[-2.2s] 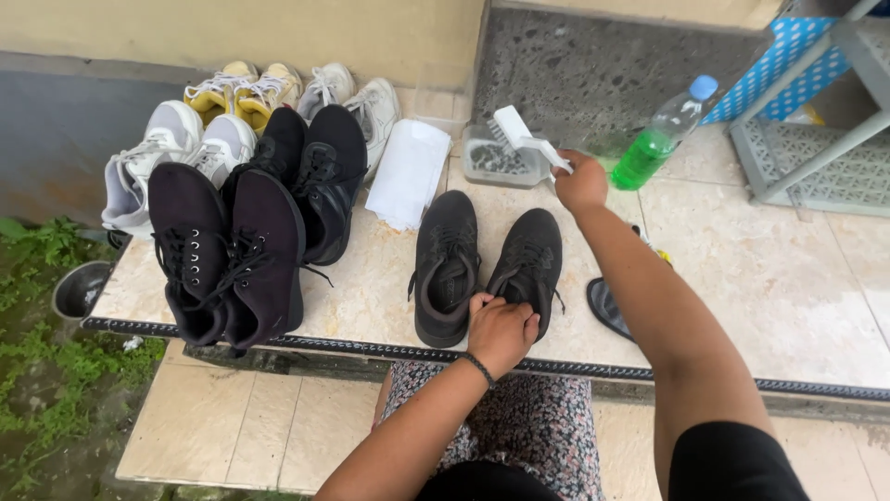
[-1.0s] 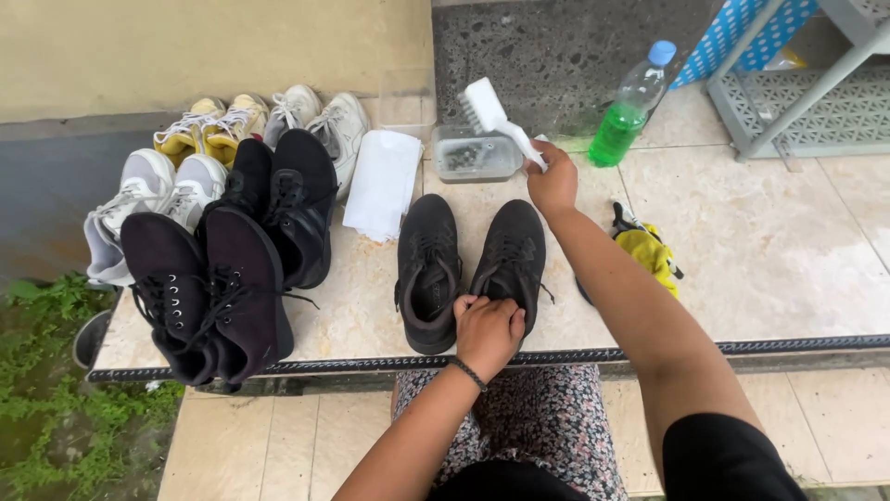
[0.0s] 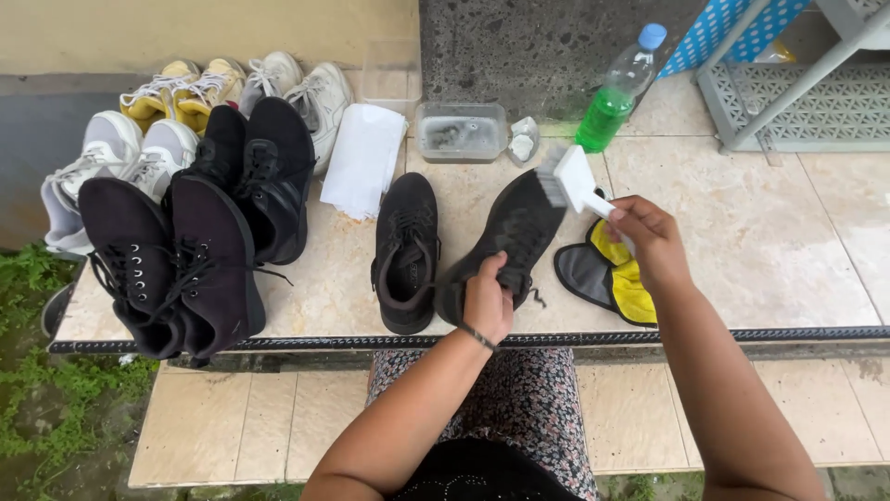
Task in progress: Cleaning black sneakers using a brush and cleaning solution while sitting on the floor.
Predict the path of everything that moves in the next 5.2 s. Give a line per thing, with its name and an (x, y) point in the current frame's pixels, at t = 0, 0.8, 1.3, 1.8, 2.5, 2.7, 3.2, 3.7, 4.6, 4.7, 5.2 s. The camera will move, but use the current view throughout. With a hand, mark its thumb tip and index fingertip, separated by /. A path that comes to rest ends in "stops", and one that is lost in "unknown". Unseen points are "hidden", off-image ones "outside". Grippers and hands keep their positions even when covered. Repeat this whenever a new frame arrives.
white scrub brush: (595, 203) (592, 221) (528, 270) (547, 238) (523, 273) (578, 225) (581, 224) (540, 247) (516, 271) (565, 246) (566, 240)
black lace-up sneaker: (503, 244) (456, 246) (447, 246) (441, 256) (428, 254) (420, 266) (417, 270) (421, 273) (424, 282) (411, 285) (402, 279)
left hand: (506, 247)/(503, 251) (472, 292)/(472, 283) (481, 290)/(473, 305) (465, 301)/(455, 313) (463, 303)/(456, 316) (444, 319)/(438, 332) (458, 306)/(453, 316) (454, 311)/(452, 320) (450, 318)/(443, 328) (429, 324)/(426, 336) (423, 313)/(423, 325)
right hand: (613, 210)/(603, 210) (588, 225)/(602, 220) (518, 277)/(533, 262) (542, 243)/(554, 236) (520, 281)/(527, 263) (574, 232)/(583, 224) (577, 232)/(585, 225) (530, 253)/(541, 246) (516, 280)/(521, 266) (561, 253)/(569, 244) (565, 251)/(571, 245)

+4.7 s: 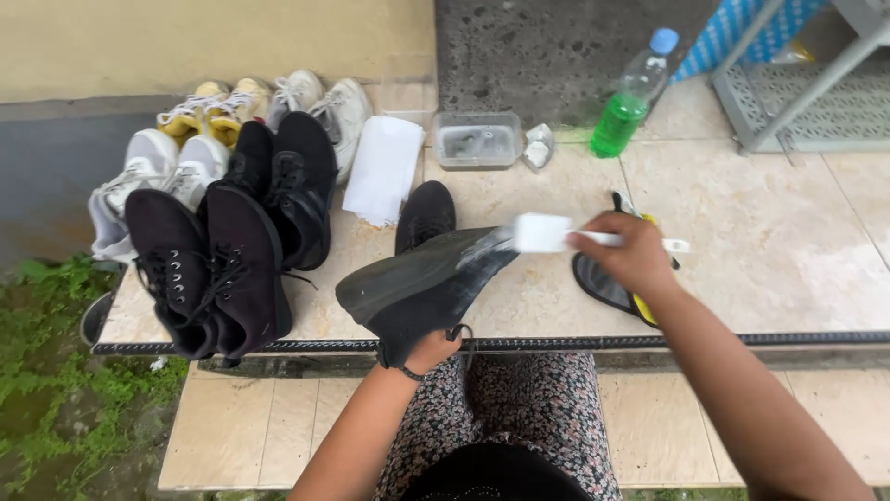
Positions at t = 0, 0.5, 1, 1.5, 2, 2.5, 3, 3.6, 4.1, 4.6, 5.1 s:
white scrub brush: (578, 237) (579, 231) (549, 241) (572, 240) (574, 247) (577, 225) (561, 237) (513, 279) (538, 245) (526, 279) (522, 256)
black lace-up sneaker: (428, 283) (419, 275) (421, 277) (412, 276) (424, 265) (431, 251) (434, 261) (437, 251) (440, 240) (449, 239) (451, 234)
left hand: (446, 320)/(443, 332) (440, 308)/(440, 320) (444, 297)/(444, 329) (431, 313)/(434, 317) (437, 287)/(436, 258) (451, 294)/(435, 264) (433, 264)/(442, 256) (416, 241)/(447, 240) (388, 247)/(431, 245) (387, 241)/(414, 242) (385, 252)/(425, 249)
right hand: (574, 244)/(582, 235) (579, 242)/(584, 235) (541, 247)/(549, 235) (566, 244)/(573, 238) (567, 246)/(576, 248) (572, 232)/(579, 243) (554, 242)/(564, 242) (501, 284)/(509, 284) (534, 250)/(542, 251) (525, 284)/(526, 278) (523, 266)/(525, 257)

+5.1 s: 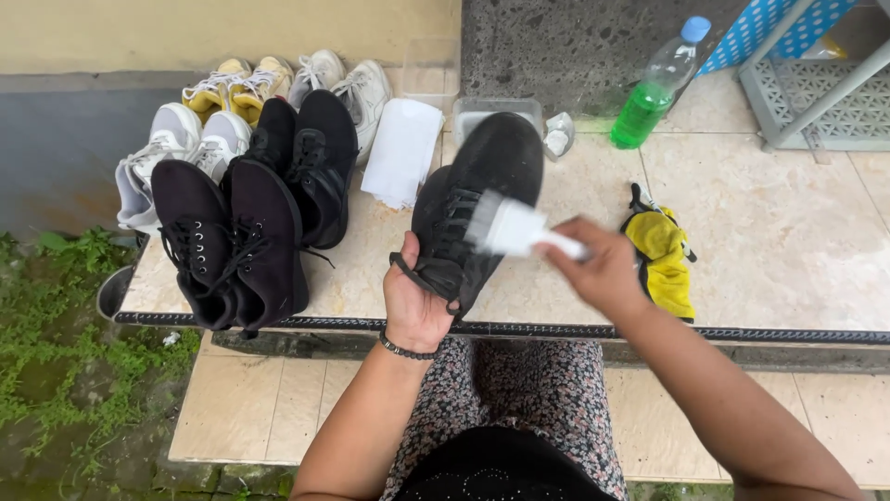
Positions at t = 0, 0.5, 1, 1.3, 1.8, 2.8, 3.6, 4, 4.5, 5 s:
white scrub brush: (541, 238) (570, 200) (532, 265) (534, 266) (564, 226) (545, 231) (548, 237) (553, 228) (646, 183) (630, 194)
black lace-up sneaker: (473, 212) (464, 212) (483, 220) (476, 222) (469, 235) (462, 238) (446, 255) (442, 254) (444, 238) (445, 244)
left hand: (406, 226)/(446, 225) (400, 222)/(433, 235) (408, 236)/(467, 215) (413, 237)/(496, 221) (400, 271)/(473, 215) (436, 322)/(472, 224) (481, 261)/(474, 237) (477, 273)/(460, 246) (449, 275)/(432, 257) (460, 260)/(440, 243)
right hand: (541, 249)/(544, 239) (571, 215)/(575, 202) (540, 257)/(540, 247) (521, 270)/(526, 259) (555, 233)/(563, 223) (539, 241)/(547, 230) (545, 247)/(547, 231) (546, 240)/(552, 226) (635, 183)/(646, 181) (622, 197)/(632, 195)

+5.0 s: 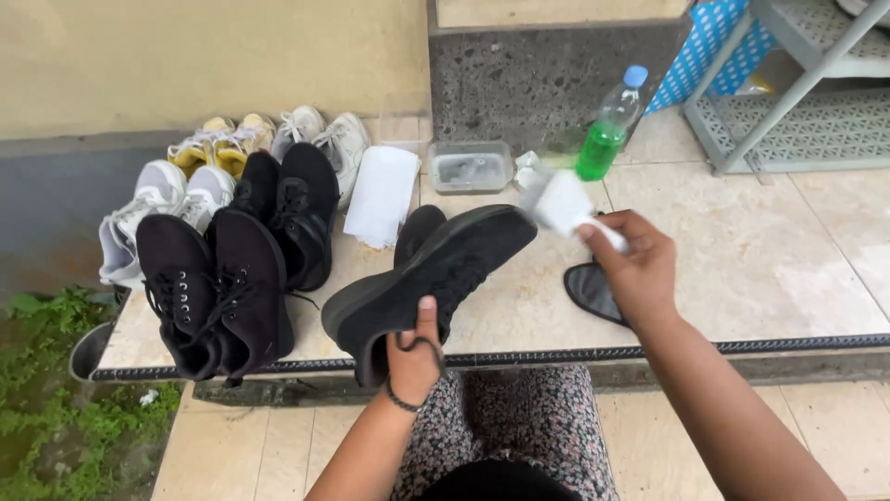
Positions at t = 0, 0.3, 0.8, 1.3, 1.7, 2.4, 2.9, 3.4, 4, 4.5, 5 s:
white scrub brush: (590, 225) (593, 231) (545, 254) (566, 237) (578, 242) (572, 191) (502, 171) (476, 166) (477, 166) (485, 137) (496, 147)
black lace-up sneaker: (424, 281) (406, 287) (421, 290) (427, 276) (454, 249) (448, 262) (424, 258) (410, 257) stops
left hand: (440, 296)/(420, 280) (418, 306)/(400, 287) (425, 290)/(414, 287) (402, 300)/(428, 293) (430, 270)/(440, 261) (425, 283)/(433, 276) (394, 265)/(412, 257) (385, 261)/(393, 250) (376, 258)/(384, 248) (379, 266)/(387, 255) (382, 263)/(394, 251)
right hand: (583, 228)/(592, 225) (589, 234)/(595, 231) (538, 259)/(545, 252) (562, 243)/(571, 236) (579, 246)/(582, 237) (570, 201)/(578, 182) (514, 182)/(513, 170) (482, 171)/(483, 164) (488, 172)/(484, 164) (500, 143)/(499, 136) (500, 156)/(503, 146)

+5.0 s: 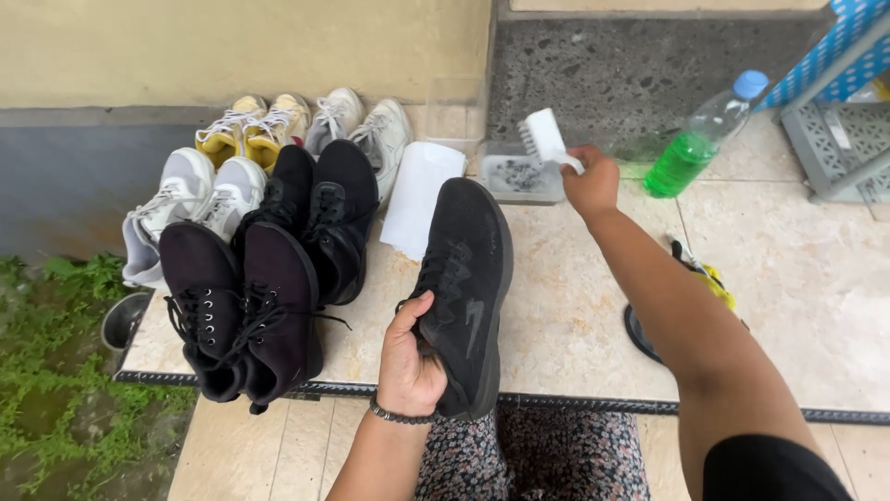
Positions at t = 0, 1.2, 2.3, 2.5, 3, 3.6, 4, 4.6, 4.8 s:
white scrub brush: (559, 154) (548, 372) (594, 295) (573, 301) (566, 356) (572, 389) (574, 383) (654, 331) (648, 336)
black lace-up sneaker: (462, 292) (465, 263) (493, 277) (487, 267) (470, 262) (482, 263) (479, 264) (537, 306) (550, 330)
left hand: (431, 301)/(443, 284) (454, 315)/(478, 302) (514, 331)/(517, 313) (492, 293)/(503, 307) (451, 272)/(469, 263) (480, 268)/(491, 263) (464, 273)/(486, 267) (518, 302)/(529, 305) (547, 322)/(556, 331)
right hand: (563, 166)/(566, 154) (562, 395)/(553, 366) (601, 311)/(602, 279) (581, 331)/(578, 300) (577, 375)/(570, 346) (580, 410)/(572, 385) (583, 412)/(576, 373) (660, 338)/(652, 323) (627, 352)/(640, 324)

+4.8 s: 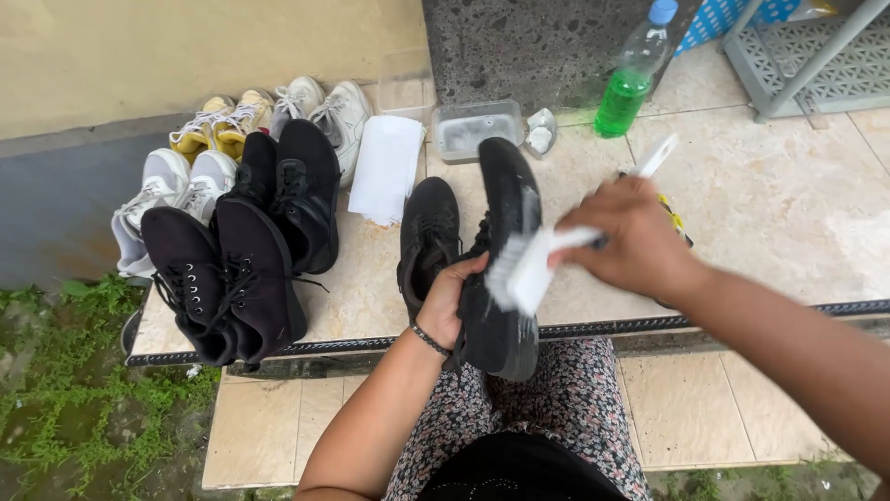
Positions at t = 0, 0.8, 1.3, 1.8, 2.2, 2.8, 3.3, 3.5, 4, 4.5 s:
white scrub brush: (565, 239) (585, 174) (573, 226) (571, 222) (604, 166) (569, 261) (620, 180) (581, 252) (634, 163) (599, 255)
black lace-up sneaker: (501, 262) (500, 281) (498, 268) (502, 278) (499, 268) (504, 268) (485, 266) (485, 261) (491, 279) (485, 278)
left hand: (496, 253)/(507, 262) (487, 266)/(502, 275) (482, 264)/(496, 269) (484, 279)/(498, 282) (475, 272)/(487, 274) (483, 276)/(508, 280) (475, 280)/(482, 276) (484, 277)/(487, 272) (470, 303)/(462, 310) (464, 303)/(446, 309)
right hand: (548, 257)/(556, 230) (553, 199)/(567, 164) (547, 262)/(550, 217) (544, 249)/(552, 215) (564, 212)/(574, 182) (547, 293)/(545, 264) (596, 203)/(609, 173) (555, 277)/(563, 253) (598, 205)/(614, 159) (577, 296)/(579, 263)

